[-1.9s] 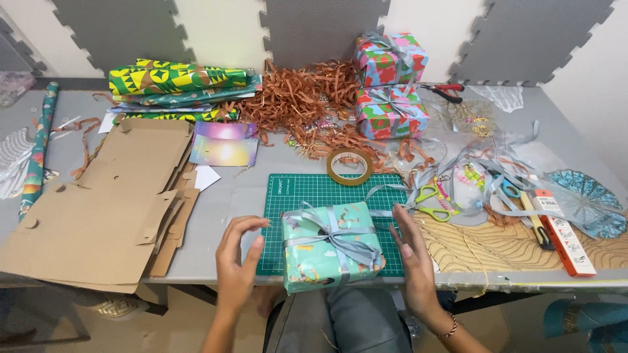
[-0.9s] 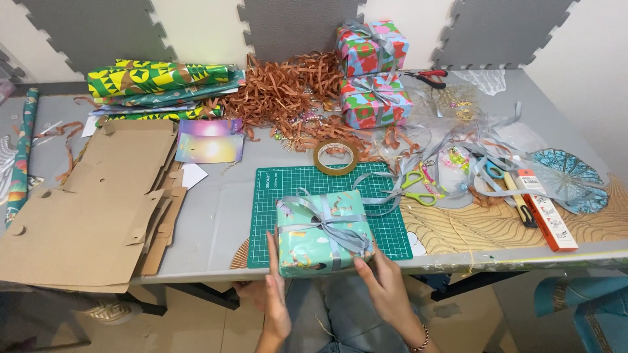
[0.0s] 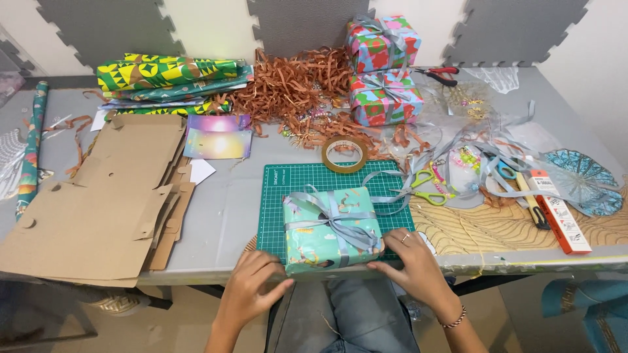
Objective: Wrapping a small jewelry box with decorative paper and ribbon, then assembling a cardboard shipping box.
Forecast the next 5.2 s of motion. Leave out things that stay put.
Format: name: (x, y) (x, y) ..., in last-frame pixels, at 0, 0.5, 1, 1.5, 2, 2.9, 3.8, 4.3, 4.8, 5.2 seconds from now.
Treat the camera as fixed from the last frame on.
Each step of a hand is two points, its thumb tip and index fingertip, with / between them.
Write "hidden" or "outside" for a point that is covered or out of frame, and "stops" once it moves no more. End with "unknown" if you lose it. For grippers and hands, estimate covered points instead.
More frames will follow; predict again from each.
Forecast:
mint green gift box with ribbon: (332, 230) (334, 236) (337, 232) (339, 239) (335, 240) (385, 115) (388, 73) stops
left hand: (293, 281)/(282, 276) (285, 275)/(281, 284) (304, 286)/(290, 276) (294, 281)/(294, 285) (275, 242)/(277, 207) (308, 217)/(275, 189) (313, 216)/(304, 193) (243, 237)/(239, 225) (112, 257)/(117, 251) (76, 248)/(59, 275)
right hand: (368, 265)/(385, 255) (373, 264)/(391, 260) (373, 266)/(378, 246) (393, 264)/(395, 259) (390, 223)/(376, 194) (421, 136)/(420, 105) (375, 96)/(370, 72) (360, 162)/(349, 145) (366, 244)/(347, 240) (372, 249)/(357, 245)

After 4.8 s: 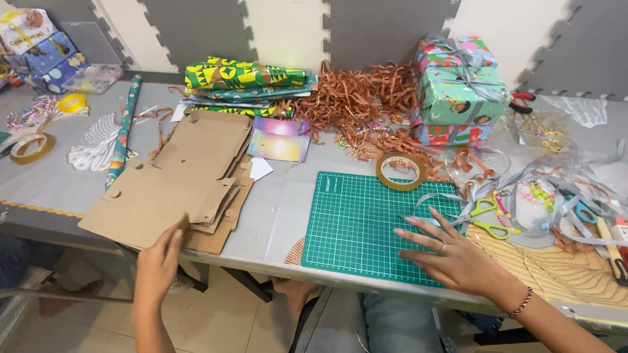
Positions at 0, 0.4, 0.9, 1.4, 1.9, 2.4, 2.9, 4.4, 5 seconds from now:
brown cardboard box blank: (175, 179) (178, 180) (151, 145) (357, 243) (414, 240) (386, 243) (382, 257) (382, 236) (382, 236)
beaded phone strap: hidden hidden hidden hidden hidden hidden hidden (378, 97) (380, 81)
left hand: (179, 234)/(182, 230) (153, 221)/(137, 242) (33, 189)/(67, 204) outside/(386, 348) (250, 301)/(239, 253) (224, 259)/(214, 229) (328, 244)/(326, 213) (336, 225)/(342, 190) (298, 167)/(298, 150)
right hand: (416, 265)/(396, 258) (422, 272)/(405, 265) (427, 274)/(409, 267) (467, 256)/(427, 239) (465, 286)/(466, 266) (432, 214)/(421, 206) (425, 213)/(432, 200) (389, 58)/(380, 68) (393, 68)/(382, 54)

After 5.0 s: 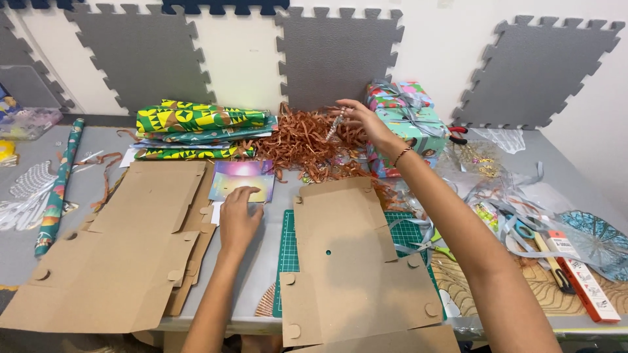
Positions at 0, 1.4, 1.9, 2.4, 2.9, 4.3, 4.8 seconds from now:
pastel phone strap display card: (242, 187) (252, 182) (252, 194) (256, 153) (380, 194) (362, 166) (381, 162)
beaded phone strap: (337, 124) (398, 89) (386, 102) (378, 145) (392, 175) (400, 163) (394, 154)
left hand: (263, 209)/(261, 192) (208, 139)/(214, 132) (237, 194)/(220, 198) (233, 144)/(236, 139) (388, 177)/(374, 166) (359, 138)/(358, 148) (387, 165)/(380, 142)
right hand: (347, 112)/(337, 100) (411, 87)/(390, 61) (393, 95)/(379, 70) (386, 135)/(367, 104) (388, 152)/(387, 133) (405, 136)/(400, 138) (401, 150)/(396, 161)

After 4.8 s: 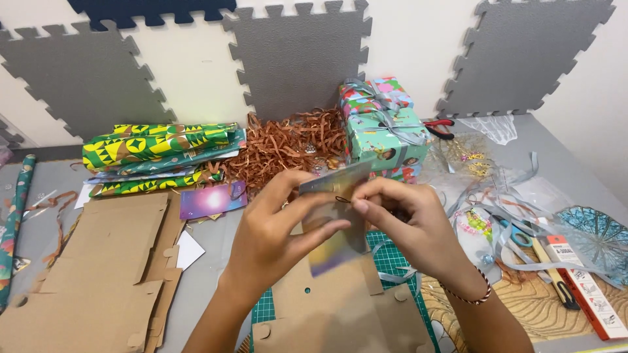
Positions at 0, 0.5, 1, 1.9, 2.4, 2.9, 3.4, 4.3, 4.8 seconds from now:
pastel phone strap display card: (336, 218) (338, 209) (331, 219) (336, 240) (342, 236) (356, 209) (362, 209) (343, 213) (345, 225)
beaded phone strap: (351, 206) hidden hidden (397, 224) hidden hidden hidden hidden (379, 234)
left hand: (343, 222)/(330, 196) (334, 213)/(340, 203) (334, 207)/(329, 203) (341, 207)/(325, 210) (332, 206)/(325, 214) (342, 213)/(296, 177) (354, 210)/(348, 168) (331, 196)/(329, 194) (340, 209)/(339, 201)
right hand: (358, 202)/(355, 212) (356, 210)/(345, 214) (350, 208)/(356, 224) (350, 214)/(349, 210) (352, 202)/(352, 200) (375, 184)/(379, 183) (373, 180)/(376, 181) (357, 193)/(353, 187) (358, 198)/(354, 186)

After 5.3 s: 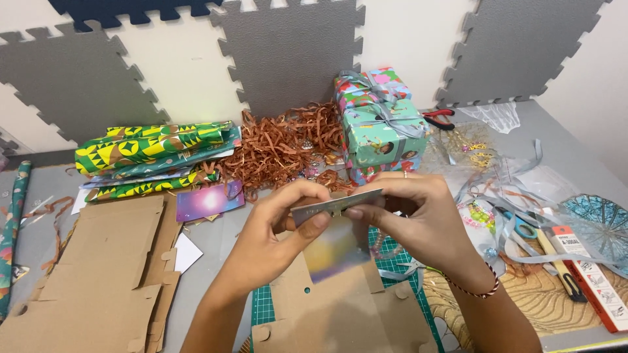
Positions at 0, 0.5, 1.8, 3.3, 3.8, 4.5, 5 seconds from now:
brown cardboard box blank: (332, 304) (332, 304) (332, 304) (332, 304) (334, 328) (309, 320) (308, 307)
pastel phone strap display card: (337, 235) (338, 229) (326, 219) (533, 351) (478, 285) (486, 304) (486, 304)
beaded phone strap: (383, 241) (384, 237) (344, 239) outside (479, 312) (486, 328) (486, 328)
left hand: (328, 216)/(330, 211) (335, 215)/(332, 211) (323, 193)/(321, 196) outside outside outside (342, 352)/(337, 341)
right hand: (349, 213)/(350, 208) (346, 213)/(346, 208) (344, 195)/(343, 198) (579, 335)/(588, 343) (491, 258)/(495, 263) outside outside

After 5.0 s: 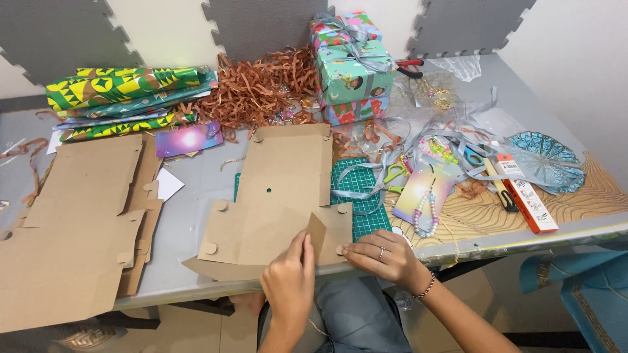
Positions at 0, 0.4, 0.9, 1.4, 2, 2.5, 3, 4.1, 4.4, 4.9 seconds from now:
brown cardboard box blank: (281, 211) (281, 209) (283, 212) (284, 214) (279, 211) (280, 207) (279, 203) (287, 223) (283, 226) (277, 227)
left hand: (309, 242)/(306, 236) (330, 261)/(324, 241) (318, 263)/(321, 233) (321, 267)/(321, 235) (314, 271)/(322, 235) (322, 251)/(317, 238) (335, 179)/(325, 179) (319, 202)/(320, 205) (321, 218)/(327, 219) (319, 226)/(323, 225)
right hand: (347, 256)/(345, 252) (336, 257)/(334, 250) (327, 263)/(331, 256) (327, 264)/(325, 256) (329, 262)/(322, 260) (336, 223)/(328, 216) (335, 218)/(329, 220) (335, 217)/(332, 221) (336, 226)/(334, 229) (332, 239)/(331, 233)

